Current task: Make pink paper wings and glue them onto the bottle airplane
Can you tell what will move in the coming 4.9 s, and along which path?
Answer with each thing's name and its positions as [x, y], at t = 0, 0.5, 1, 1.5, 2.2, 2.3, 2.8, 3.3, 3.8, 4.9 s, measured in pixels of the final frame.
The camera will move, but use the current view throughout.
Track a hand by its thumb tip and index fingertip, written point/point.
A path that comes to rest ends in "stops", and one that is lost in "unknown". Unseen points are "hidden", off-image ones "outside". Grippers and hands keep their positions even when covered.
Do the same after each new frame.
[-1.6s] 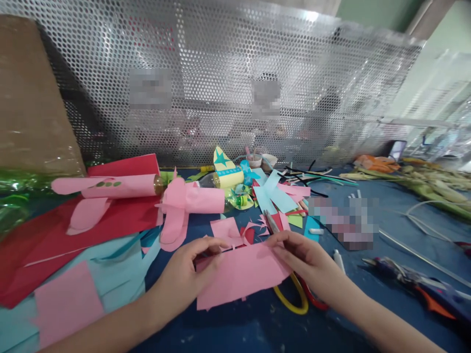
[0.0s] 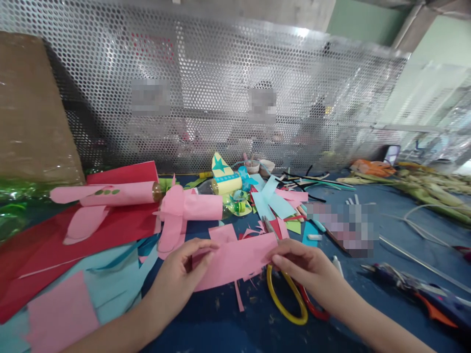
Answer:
pink paper rectangle: [235, 261] [236, 272] [230, 275] [224, 282] [226, 275] [226, 275] [228, 278] [228, 277] [227, 281] [224, 270]
light-colored pencil: hidden [315, 215] [315, 215] [315, 215] [315, 215] [315, 215] [315, 215] [315, 215] [315, 215] [301, 214]
left hand: [212, 253]/[219, 251] [217, 256]/[220, 244] [222, 260]/[225, 255] [220, 259]/[223, 257] [219, 263]/[225, 250] [218, 264]/[224, 252] [223, 260]/[228, 261] [221, 261]/[228, 264] [218, 262]/[227, 265] [215, 256]/[225, 255]
right hand: [271, 257]/[269, 266] [274, 254]/[266, 251] [276, 256]/[267, 246] [289, 252]/[291, 256] [291, 256]/[289, 256] [290, 254]/[289, 256] [313, 226]/[308, 227] [305, 228]/[300, 225] [294, 225]/[289, 221] [304, 214]/[298, 212]

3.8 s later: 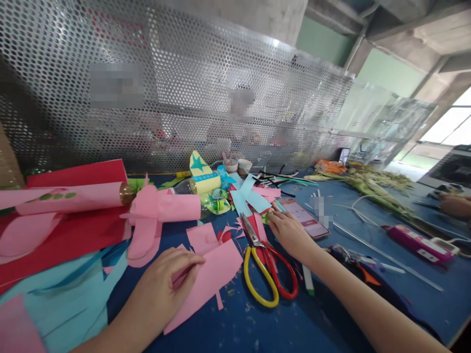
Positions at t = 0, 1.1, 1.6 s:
pink paper rectangle: [205, 281] [202, 271] [201, 264]
light-colored pencil: [278, 207] [272, 210] [265, 208]
left hand: [196, 264]/[205, 266] [192, 258]/[203, 256] [193, 254]/[197, 242]
right hand: [269, 221]/[264, 217] [276, 210]/[271, 208] [276, 212]/[280, 213]

